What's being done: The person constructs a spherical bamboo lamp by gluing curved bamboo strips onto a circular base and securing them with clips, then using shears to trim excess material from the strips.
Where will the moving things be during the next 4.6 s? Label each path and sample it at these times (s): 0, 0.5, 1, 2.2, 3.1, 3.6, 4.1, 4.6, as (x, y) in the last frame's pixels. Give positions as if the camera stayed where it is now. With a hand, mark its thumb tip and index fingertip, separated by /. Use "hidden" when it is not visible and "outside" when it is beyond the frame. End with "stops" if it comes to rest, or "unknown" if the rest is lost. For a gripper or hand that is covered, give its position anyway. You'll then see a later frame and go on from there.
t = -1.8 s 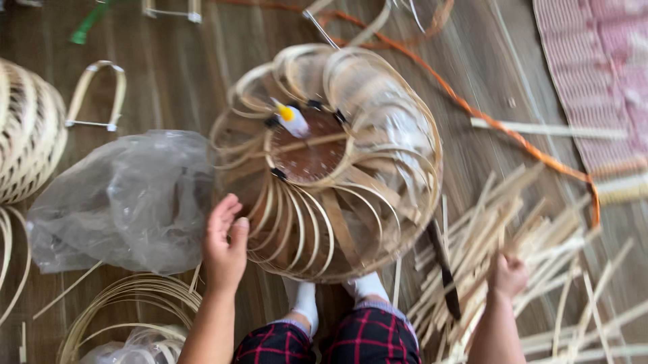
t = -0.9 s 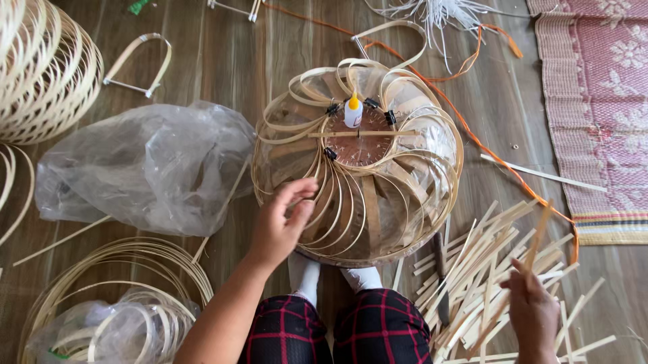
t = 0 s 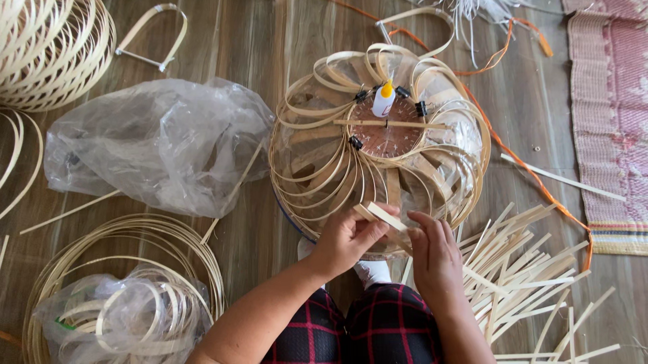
pair of flat bamboo strips: (417, 241) (419, 218) (430, 213) (446, 211) (430, 201) (424, 200) (440, 209) (456, 214)
left hand: (387, 224)/(396, 213) (376, 205)/(374, 177) (380, 213)/(381, 177) (383, 211)/(380, 172) (380, 209)/(376, 171) (384, 211)/(379, 169) (391, 212)/(379, 165) (390, 211)/(379, 163)
right hand: (416, 228)/(414, 214) (418, 225)/(424, 217) (414, 201)/(418, 192) (430, 186)/(424, 177) (413, 182)/(410, 171) (414, 183)/(412, 172) (404, 164)/(410, 154) (371, 113)/(403, 76)

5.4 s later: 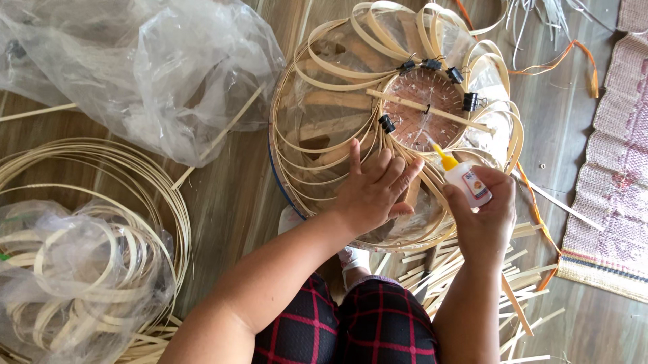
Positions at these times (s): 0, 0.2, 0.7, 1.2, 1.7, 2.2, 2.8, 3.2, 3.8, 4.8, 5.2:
white glue bottle with yellow nozzle: (465, 181) (455, 182) (443, 174) (446, 174) (449, 175) (487, 164) (435, 78) stops
black binder clip: (470, 102) (470, 102) (470, 102) (470, 102) (470, 102) (470, 102) hidden hidden (473, 103) (403, 141) (401, 141)
pair of flat bamboo strips: (476, 243) (478, 242) (484, 241) (486, 247) (488, 247) (468, 226) (481, 249) (479, 251) (449, 210) (456, 215) (454, 216)
right hand: (449, 186)/(477, 172) (438, 189)/(464, 174) (425, 173)/(452, 166) (431, 172)/(456, 167) (431, 170)/(458, 169) (492, 166)/(498, 157) (419, 95)/(447, 70) (420, 104)/(449, 82) (473, 106)/(485, 116) (411, 146)/(421, 139) (407, 148)/(415, 131)

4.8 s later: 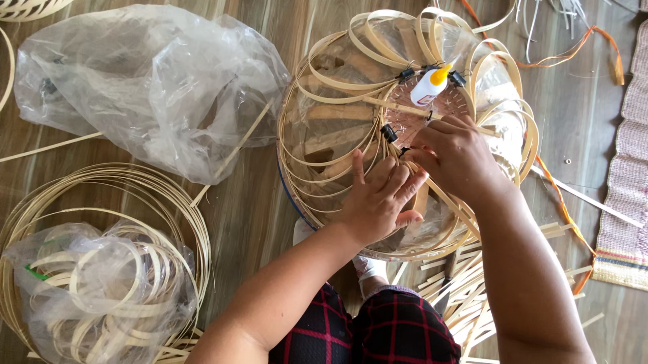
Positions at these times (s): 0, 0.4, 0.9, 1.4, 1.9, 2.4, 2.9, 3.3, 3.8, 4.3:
knife with wooden handle: hidden hidden hidden (449, 267) (449, 267) (448, 263) (447, 260) (446, 274) (452, 266) (475, 287)
pair of flat bamboo strips: (468, 220) (466, 222) (477, 238) (477, 251) (479, 250) (507, 227) stops
left hand: (419, 219)/(423, 172) (417, 220)/(421, 171) (419, 220)/(423, 174) (410, 222)/(421, 180) (410, 221)/(416, 175) (410, 227)/(416, 181) (355, 194)/(356, 165) (346, 195)/(350, 169) (343, 189)/(350, 164) (322, 186)/(324, 160)
right hand: (410, 156)/(419, 148) (406, 158)/(413, 142) (467, 276)/(474, 262) (406, 268)/(397, 260) (407, 260)/(397, 257) (421, 255)/(411, 252) (416, 272)/(429, 267) (430, 294)/(430, 294) (445, 294)/(456, 288) (450, 291)/(460, 291)

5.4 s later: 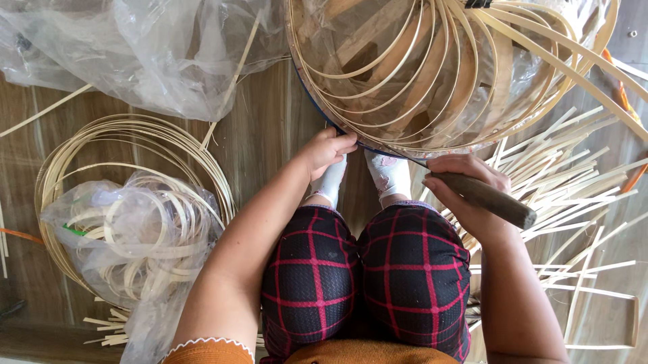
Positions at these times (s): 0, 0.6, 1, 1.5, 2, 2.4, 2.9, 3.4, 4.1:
knife with wooden handle: (461, 185) (447, 166) (401, 163) (397, 153) (396, 156) (384, 148) (388, 154) (458, 171) (510, 189)
pair of flat bamboo strips: (577, 63) (577, 63) (577, 63) (550, 79) (530, 69) (522, 74) (511, 66) (586, 61) (601, 61)
left hand: (353, 135)/(353, 135) (341, 115)/(345, 105) (443, 170)/(459, 163) (436, 148)/(451, 144) (434, 143)/(446, 140) (416, 122)/(430, 118) (421, 137)/(437, 138) (494, 185)/(500, 167) (366, 160)/(367, 153)
right hand: (428, 181)/(436, 168) (412, 166)/(421, 152) (446, 155)/(451, 123) (573, 163)/(578, 152) (460, 173)/(464, 172) (440, 152)/(444, 152) (436, 155)/(439, 154) (419, 184)/(428, 165) (510, 196)/(521, 183)

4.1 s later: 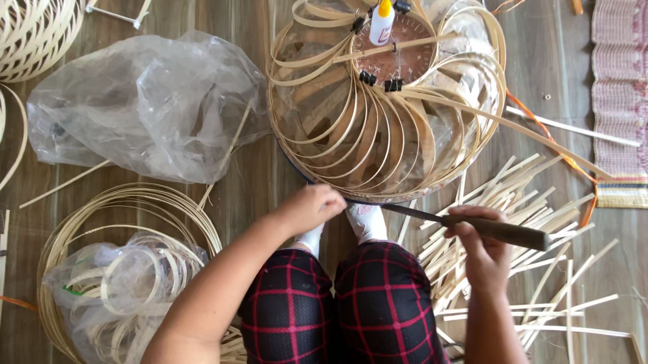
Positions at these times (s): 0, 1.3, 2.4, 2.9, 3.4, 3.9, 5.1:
knife with wooden handle: (461, 222) (417, 208) hidden hidden hidden hidden (439, 201)
pair of flat bamboo strips: (496, 119) (496, 119) (483, 112) (443, 122) (440, 122) (439, 123) (431, 134)
left hand: (342, 210)/(343, 204) (354, 215)/(366, 192) (443, 222)/(454, 218) (429, 139)/(439, 137) (417, 135)/(426, 128) (422, 139)/(429, 136) (445, 198)/(452, 159)
right hand: (462, 228)/(468, 217) (399, 216)/(405, 198) (534, 154)/(542, 153) (422, 192)/(427, 189) (407, 183)/(414, 180) (404, 182)/(410, 182) (409, 198)/(411, 189)

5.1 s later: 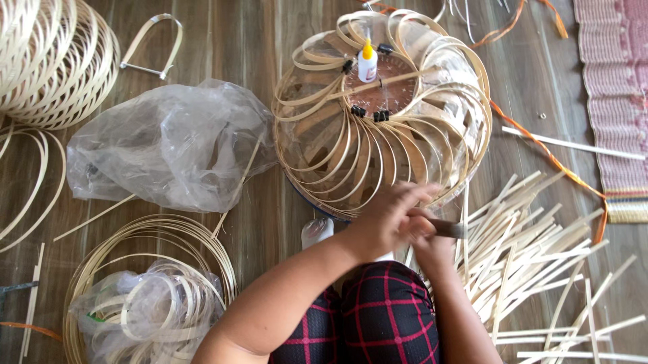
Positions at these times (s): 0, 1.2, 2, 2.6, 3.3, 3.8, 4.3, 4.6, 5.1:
round bamboo lamp frame on mold: (383, 115) (383, 122) (381, 133) (385, 127) stops
knife with wooden handle: (437, 226) (461, 198) (436, 294) (423, 308) (423, 308) (423, 308) (423, 308) (423, 308) hidden
flat bamboo strip: hidden hidden hidden (500, 244) (512, 255) (497, 232) (516, 234) (512, 233) (485, 240)
left hand: (430, 223)/(436, 186) (362, 186)/(325, 140) (342, 172)/(317, 134) (349, 174)/(335, 131) (356, 166)/(331, 126) (354, 167)/(330, 127) (351, 167)/(328, 127) (347, 168)/(328, 129) (339, 174)/(324, 134)
right hand: (409, 225)/(411, 216) (442, 201)/(450, 186) (421, 297)/(432, 293) (431, 299)/(429, 291) (504, 255)/(511, 252) (494, 234)/(502, 231) (507, 236)/(516, 238) (499, 235)/(510, 238) (480, 236)/(490, 245)

